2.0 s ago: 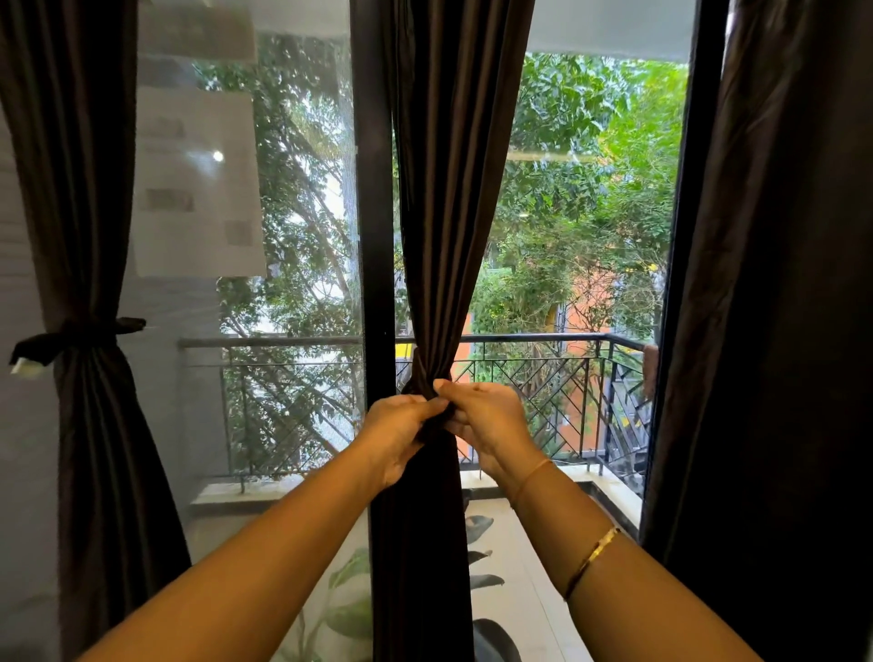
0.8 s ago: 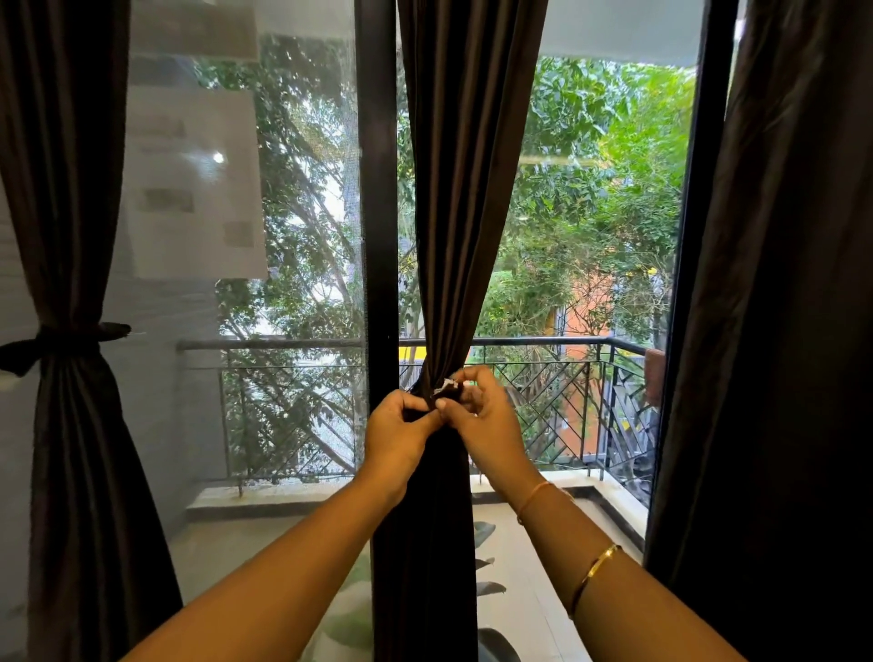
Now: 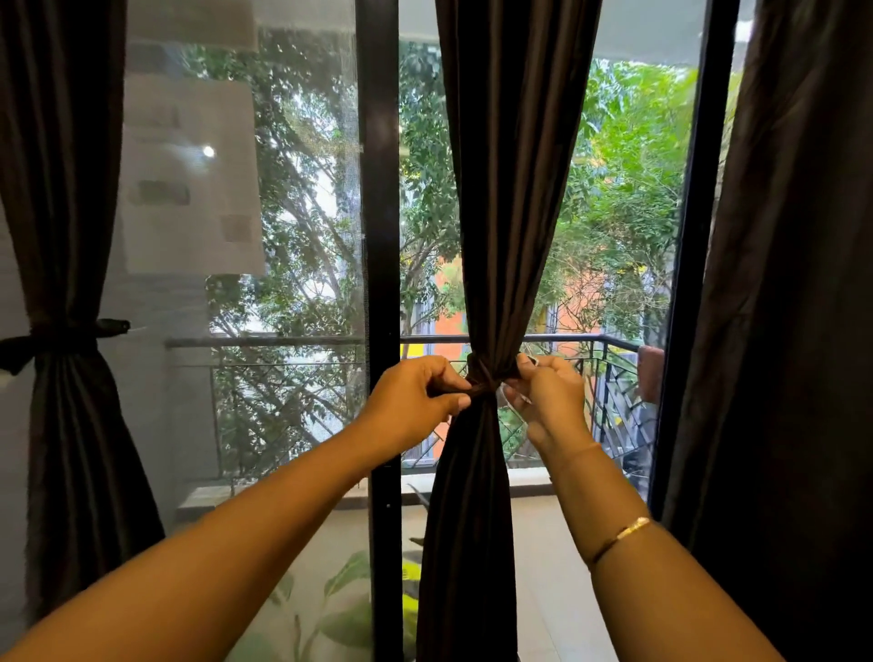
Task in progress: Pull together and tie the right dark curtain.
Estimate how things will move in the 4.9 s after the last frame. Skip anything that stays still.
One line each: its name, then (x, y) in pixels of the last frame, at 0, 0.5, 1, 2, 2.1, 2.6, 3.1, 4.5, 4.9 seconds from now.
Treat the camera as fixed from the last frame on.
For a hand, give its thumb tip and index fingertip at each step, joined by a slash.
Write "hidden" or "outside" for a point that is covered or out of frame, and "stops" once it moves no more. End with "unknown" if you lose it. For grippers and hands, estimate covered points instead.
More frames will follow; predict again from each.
dark brown pleated curtain: (496, 321) (470, 334) (466, 84) stops
dark brown eyelet curtain: (791, 334) (791, 334) (791, 334) outside outside outside outside outside outside
brown fabric tieback with white tag: (487, 374) (462, 368) (484, 370) stops
left hand: (466, 398)/(468, 394) (438, 390)/(437, 389) (539, 447)/(544, 456) (807, 354)/(766, 322) (790, 337)/(759, 315) (681, 279)/(684, 226) (538, 265)/(526, 213) (653, 318)/(636, 277) (680, 264)/(653, 250)
right hand: (520, 359)/(535, 367) (502, 378)/(507, 384) (547, 444)/(535, 440) (835, 340)/(866, 326) (830, 329)/(856, 320) (730, 290)/(741, 226) (560, 273)/(542, 212) (644, 342)/(631, 303) (684, 330)/(649, 282)

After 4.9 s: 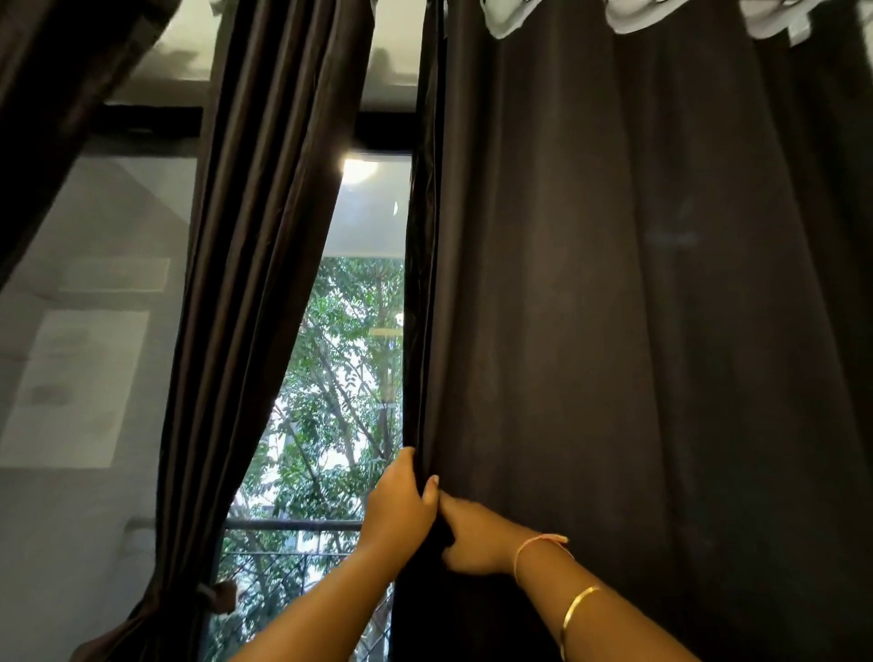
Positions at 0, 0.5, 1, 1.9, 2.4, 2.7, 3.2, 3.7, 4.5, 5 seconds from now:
dark brown eyelet curtain: (621, 369) (637, 326) (660, 292) (621, 298) (624, 305) (608, 301) (612, 300) (620, 311) (628, 315) (640, 314)
left hand: (433, 471)/(418, 454) (448, 376)/(441, 363) (455, 371)/(473, 312) (424, 345)/(427, 321) (476, 320)/(470, 300) (445, 315)/(448, 298) (453, 332)/(461, 311) (477, 326)/(461, 343) (474, 363)/(475, 342) (477, 348)/(473, 348)
right hand: (444, 551)/(423, 488) (528, 382)/(529, 333) (553, 365)/(640, 337) (466, 354)/(451, 330) (533, 307)/(536, 260) (450, 295)/(439, 246) (497, 343)/(493, 284) (491, 358)/(494, 313) (485, 395)/(480, 334) (560, 330)/(563, 284)

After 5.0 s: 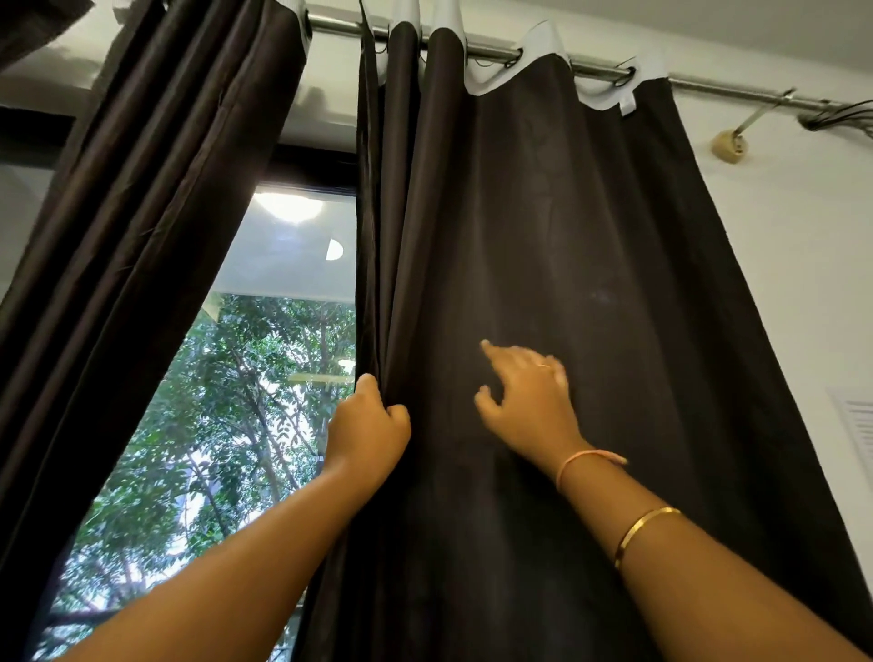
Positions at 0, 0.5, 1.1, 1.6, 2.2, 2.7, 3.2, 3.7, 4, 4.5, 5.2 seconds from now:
dark brown eyelet curtain: (559, 369) (549, 357) (434, 343) (473, 356) (458, 375) (463, 365) (370, 371) (376, 387) (412, 411) (408, 454) (412, 536)
left hand: (384, 402)/(379, 403) (404, 410)/(399, 365) (366, 409)/(368, 344) (402, 453)/(408, 380) (419, 438)/(411, 421) (384, 454)/(385, 434) (348, 425)/(354, 398) (340, 445)/(341, 430) (383, 494)/(384, 448) (378, 553)/(388, 502) (388, 643)/(389, 640)
right hand: (481, 384)/(485, 332) (599, 367)/(623, 327) (391, 357)/(374, 303) (406, 454)/(397, 437) (410, 514)/(392, 485) (515, 398)/(564, 348) (361, 381)/(370, 372) (398, 413)/(406, 386) (404, 476)/(418, 473) (390, 546)/(397, 526) (387, 618)/(419, 657)

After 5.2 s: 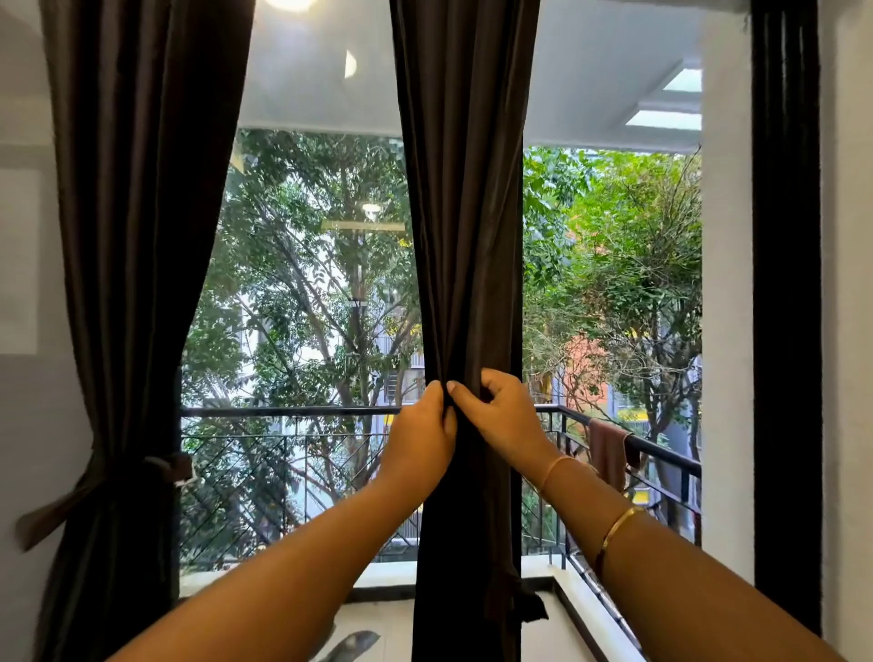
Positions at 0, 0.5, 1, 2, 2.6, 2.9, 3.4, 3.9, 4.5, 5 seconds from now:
dark brown eyelet curtain: (467, 328) (473, 368) (473, 385) (460, 399) (471, 403) (465, 398) (468, 403) (456, 411) (446, 422) (448, 416)
dark brown fabric tieback: (527, 603) (527, 603) (527, 603) (492, 571) (513, 536) (496, 534) (494, 539) (492, 539) (473, 552) (467, 558)
left hand: (450, 401)/(450, 400) (479, 433)/(468, 396) (474, 442)/(453, 428) (448, 460)/(453, 437) (462, 472)/(477, 468) (462, 471)/(470, 453) (463, 469)/(463, 482) (461, 478)/(457, 483) (427, 528)/(393, 568) (452, 533)/(436, 515)
right hand: (449, 383)/(476, 407) (434, 402)/(479, 419) (485, 400)/(479, 410) (490, 588)/(478, 550) (505, 481)/(485, 479) (490, 453)/(444, 467) (480, 450)/(442, 469) (475, 481)/(448, 486) (456, 528)/(456, 532) (448, 541)/(440, 516)

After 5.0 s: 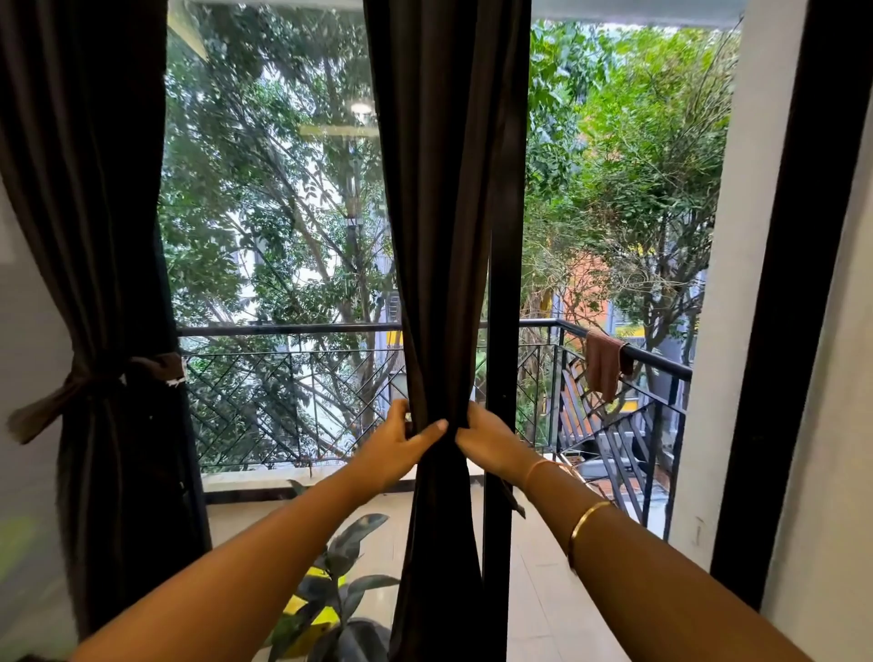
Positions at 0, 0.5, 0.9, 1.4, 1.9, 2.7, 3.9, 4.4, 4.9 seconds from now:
dark brown eyelet curtain: (442, 314) (438, 314) (441, 309) (457, 309) (449, 313) (450, 323) (448, 352) stops
dark brown fabric tieback: (460, 440) (462, 422) (464, 429) (476, 436) (476, 440) (473, 444) (443, 462) (436, 464) (436, 477)
left hand: (446, 421)/(431, 407) (436, 416)/(443, 408) (432, 425)/(438, 435) (449, 422)/(451, 397) (447, 426)/(451, 418) (454, 436)/(452, 433) (457, 475)/(472, 468) (424, 471)/(433, 463) (433, 465)/(434, 470)
right hand: (443, 429)/(436, 408) (456, 423)/(449, 420) (462, 440)/(441, 420) (474, 445)/(458, 424) (473, 447)/(465, 428) (465, 440)/(444, 421) (408, 454)/(433, 456) (441, 442)/(438, 441) (430, 492)/(426, 454)

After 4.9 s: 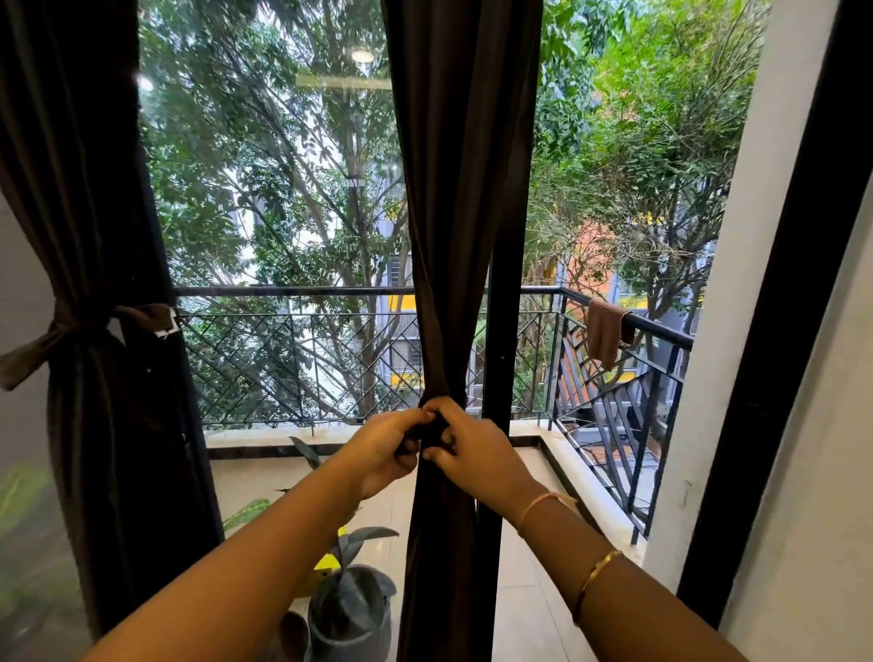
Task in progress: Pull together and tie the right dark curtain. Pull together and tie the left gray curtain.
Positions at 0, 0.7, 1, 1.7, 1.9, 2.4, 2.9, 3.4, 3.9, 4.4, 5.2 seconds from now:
dark brown eyelet curtain: (449, 314) (451, 306) (451, 305) (442, 309) (444, 306) (448, 305) (441, 299) (463, 305) (464, 328) (498, 502) hidden
dark brown fabric tieback: (431, 429) (438, 409) (433, 410) (435, 401) (439, 407) (434, 401) (428, 396) (446, 388) (458, 388) (489, 402) hidden
left hand: (429, 419)/(430, 424) (423, 408)/(427, 405) (426, 412)/(419, 400) (436, 413)/(437, 398) (435, 417)/(432, 413) (381, 413)/(364, 415) (397, 424)/(381, 428) (415, 400)/(413, 415) (474, 488)/(449, 483) (805, 521)/(795, 483) outside
right hand: (425, 445)/(422, 408) (446, 400)/(447, 421) (430, 388)/(450, 423) (443, 400)/(448, 392) (452, 401)/(461, 409) (480, 385)/(488, 396) (466, 383)/(468, 388) (477, 376)/(481, 391) (488, 380)/(493, 385) (781, 449)/(778, 453) outside

